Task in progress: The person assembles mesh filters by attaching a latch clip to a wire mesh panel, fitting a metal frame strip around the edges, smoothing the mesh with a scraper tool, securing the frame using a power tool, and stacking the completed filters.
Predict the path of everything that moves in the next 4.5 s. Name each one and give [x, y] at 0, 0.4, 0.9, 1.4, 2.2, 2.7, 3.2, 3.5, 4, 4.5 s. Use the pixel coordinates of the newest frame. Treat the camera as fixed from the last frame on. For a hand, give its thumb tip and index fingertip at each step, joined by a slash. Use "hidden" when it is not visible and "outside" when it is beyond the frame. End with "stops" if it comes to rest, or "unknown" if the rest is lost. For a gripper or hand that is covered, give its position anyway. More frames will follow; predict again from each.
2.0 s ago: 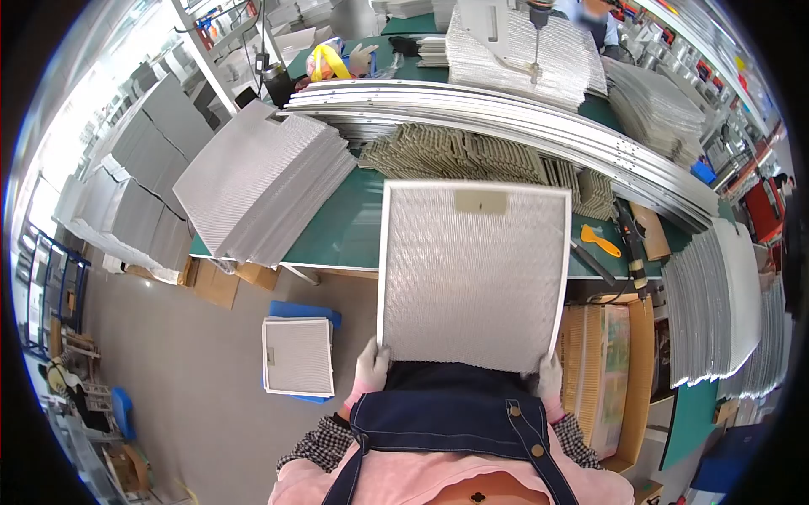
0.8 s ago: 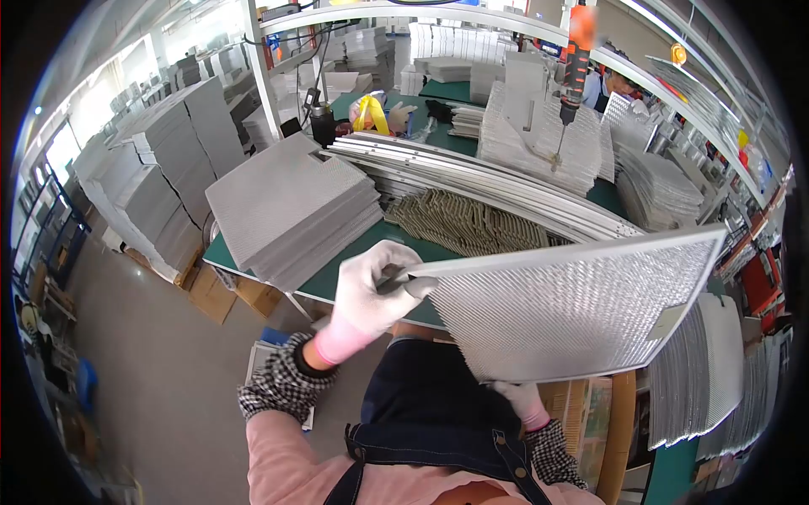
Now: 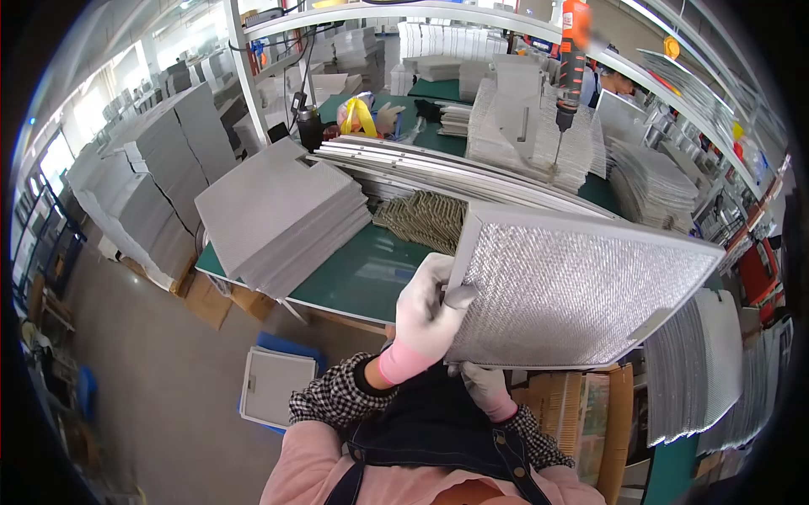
framed metal mesh filter: [575, 293] [581, 276] [549, 290] [464, 355] [465, 349] [465, 348] [460, 344] [466, 347] [475, 351] [476, 342]
left hand: [470, 287]/[461, 267] [477, 267]/[469, 251] [493, 261]/[479, 258] [456, 307]/[455, 293] [454, 305]/[454, 293] [450, 302]/[455, 291] [447, 297]/[447, 286] [453, 301]/[452, 291] [467, 302]/[473, 295] [470, 287]/[471, 281]
right hand: [462, 365]/[454, 356] [473, 356]/[469, 347] [431, 410]/[414, 391] [498, 307]/[501, 293] [512, 309]/[512, 297] [507, 307]/[523, 296] [505, 305]/[512, 289] [507, 309]/[522, 298] [495, 305]/[498, 300] [514, 295]/[515, 285]

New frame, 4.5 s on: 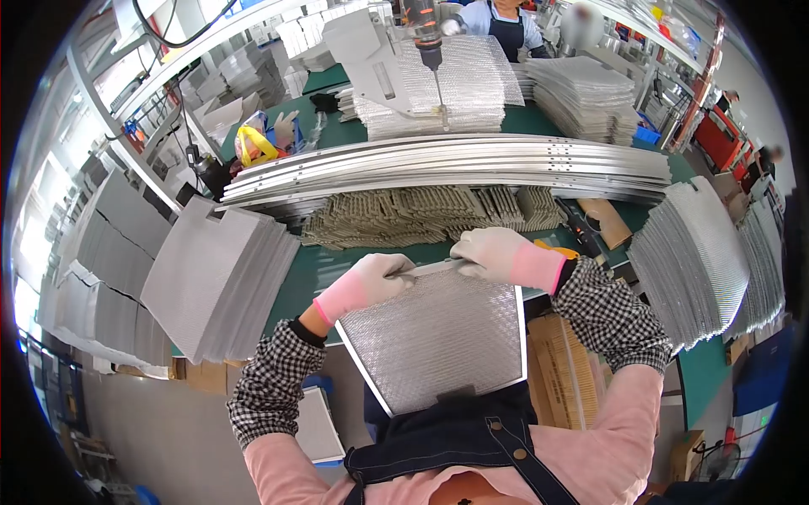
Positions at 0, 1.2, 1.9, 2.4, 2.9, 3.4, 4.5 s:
orange plastic scraper: [551, 249] [409, 285] [440, 283] [444, 276] [410, 297] [541, 246] [549, 258]
left hand: [410, 283]/[410, 273] [392, 275]/[392, 267] [396, 277]/[403, 262] [389, 282]/[405, 263] [392, 287]/[413, 268] [393, 281]/[392, 271] [357, 320]/[340, 291]
right hand: [460, 273]/[459, 260] [442, 293]/[412, 281] [463, 298]/[445, 278] [452, 294]/[451, 269] [432, 306]/[415, 288] [546, 257]/[545, 237] [385, 314]/[387, 302]

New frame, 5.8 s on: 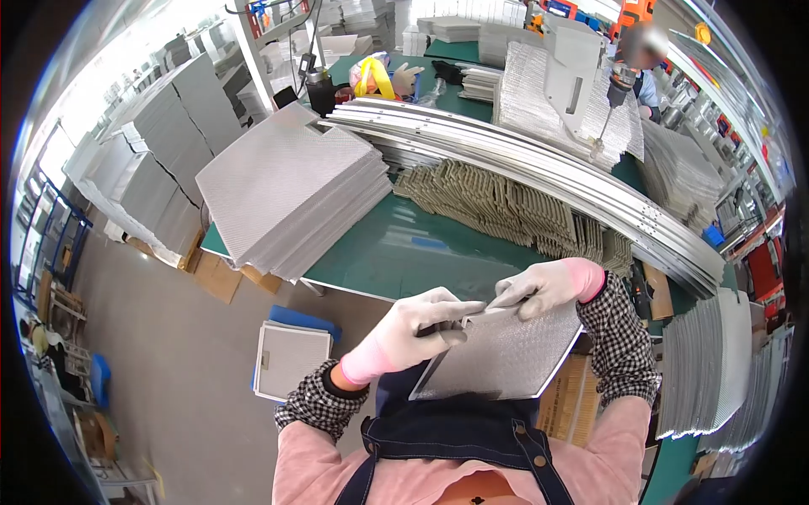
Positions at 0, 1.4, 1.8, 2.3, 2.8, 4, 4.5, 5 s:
framed metal mesh filter: [503, 355] [503, 341] [498, 347] [496, 349] [463, 227] [424, 204] [412, 206] [425, 203]
small hammer with black handle: [602, 303] [602, 303] [602, 303] [602, 303] [602, 303] [647, 150] [652, 129] [589, 178]
left hand: [456, 334]/[481, 306] [444, 269]/[439, 259] [430, 282]/[430, 277] [430, 285]/[439, 280] [568, 216]/[574, 197] [552, 213]/[530, 176] [557, 202]/[528, 177] [550, 206]/[530, 180]
right hand: [519, 320]/[485, 310] [479, 284]/[472, 240] [474, 295]/[461, 269] [499, 316]/[477, 278] [532, 258]/[541, 237] [636, 160]/[629, 136] [631, 159]/[619, 136] [586, 184]/[584, 164]

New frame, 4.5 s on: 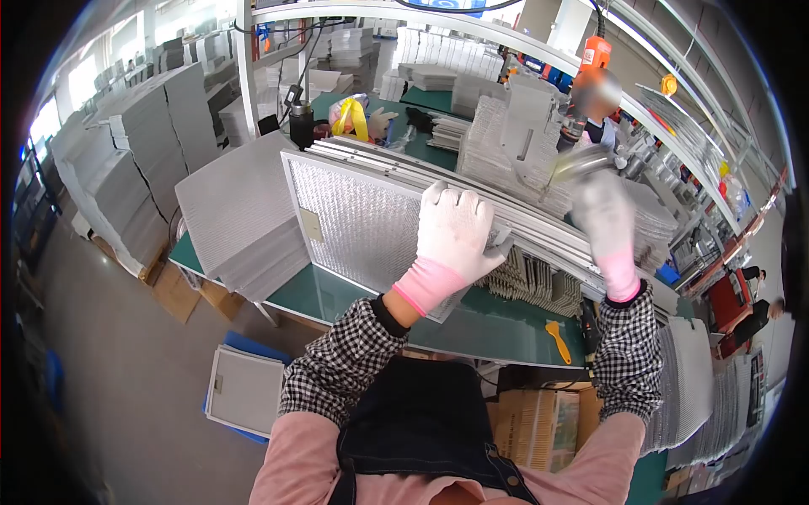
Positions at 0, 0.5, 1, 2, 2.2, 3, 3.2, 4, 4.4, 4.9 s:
framed metal mesh filter: [377, 237] [395, 233] [411, 233] [344, 254] [343, 245] [382, 245] [385, 245] [353, 336] [316, 346] [381, 313]
small hammer with black handle: [592, 174] [534, 217] [556, 218] [532, 337] stops
orange power screwdriver with grey screw feeder: [582, 101] [582, 101] [582, 101] hidden hidden [593, 82] [582, 83] [657, 132] [581, 175] [596, 179]
left hand: [505, 240]/[481, 218] [499, 244]/[482, 220] [502, 245]/[489, 223] [502, 264]/[482, 251] [499, 267]/[483, 254] [505, 247]/[510, 226] [500, 249]/[500, 231] [246, 302]/[229, 280] [209, 311]/[219, 297] [285, 252]/[301, 247]
right hand: [571, 201]/[563, 182] [531, 224]/[530, 207] [542, 230]/[544, 209] [574, 61]/[559, 57] [601, 89]/[607, 60] [628, 37]/[580, 32] [593, 53]/[554, 40] [653, 121]/[623, 96] [614, 145]/[589, 128] [613, 145]/[586, 130]

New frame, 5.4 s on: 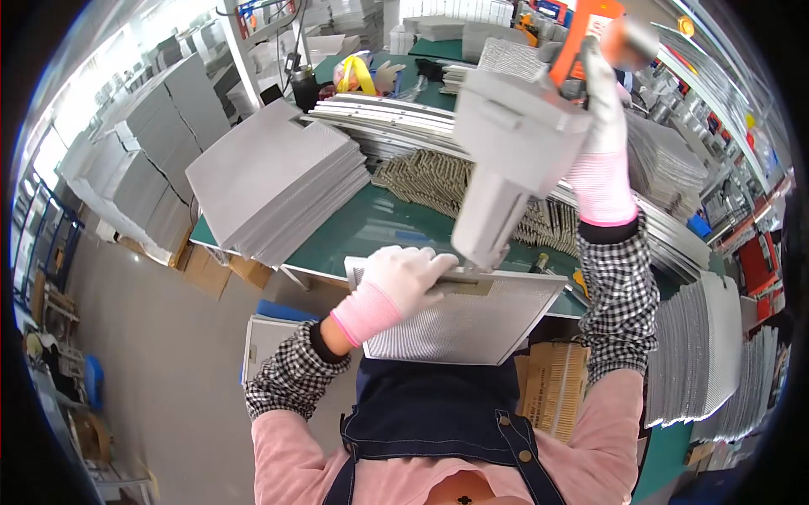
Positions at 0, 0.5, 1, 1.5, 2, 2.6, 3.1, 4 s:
framed metal mesh filter: [453, 318] [458, 325] [458, 327] [455, 334] [458, 311] [458, 292] stops
orange power screwdriver with grey screw feeder: [575, 82] [546, 95] [539, 179] [544, 141] [570, 107] [573, 149] [573, 144] [579, 147]
left hand: [443, 289]/[440, 262] [458, 295]/[442, 279] [451, 315]/[470, 289] [452, 309]/[458, 289] [453, 270]/[462, 235] [532, 195]/[506, 109] [526, 178]/[506, 98] [521, 188]/[506, 106]
right hand: [569, 74]/[571, 44] [535, 87]/[530, 59] [511, 126]/[495, 137] [510, 135]/[506, 139] [567, 82]/[565, 76] [560, 128]/[566, 123] [561, 118]/[567, 114] [566, 128]/[571, 120]

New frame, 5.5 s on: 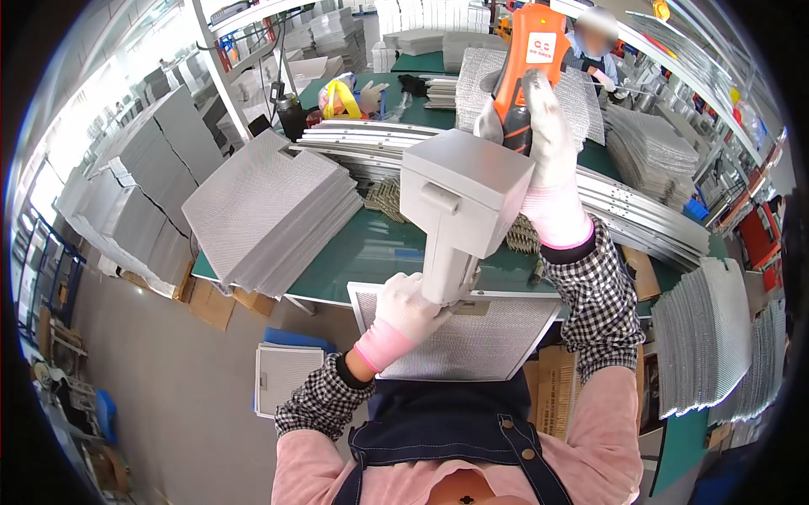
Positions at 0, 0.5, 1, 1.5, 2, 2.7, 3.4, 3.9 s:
framed metal mesh filter: [455, 336] [457, 344] [459, 347] [439, 312] [349, 310] [270, 391] [261, 381] [261, 381]
orange power screwdriver with grey screw feeder: [521, 107] [494, 151] [509, 144] [551, 76] [554, 19] stops
unframed wire mesh sheet: [651, 135] [651, 135] [651, 135] [651, 135] [651, 135] hidden hidden [659, 158]
left hand: [449, 309]/[447, 289] [452, 311]/[448, 301] [450, 323]/[447, 307] [370, 321]/[369, 309] [275, 358]/[268, 359] [265, 435]/[280, 438] [227, 362]/[214, 367] [331, 185]/[324, 152]
right hand: [543, 82]/[499, 97] [465, 155]/[456, 150] [476, 158]/[471, 158] [593, 72]/[560, 65] [582, 110]/[601, 109] [642, 165]/[647, 152] [696, 200]/[694, 189] [705, 249]/[706, 228]

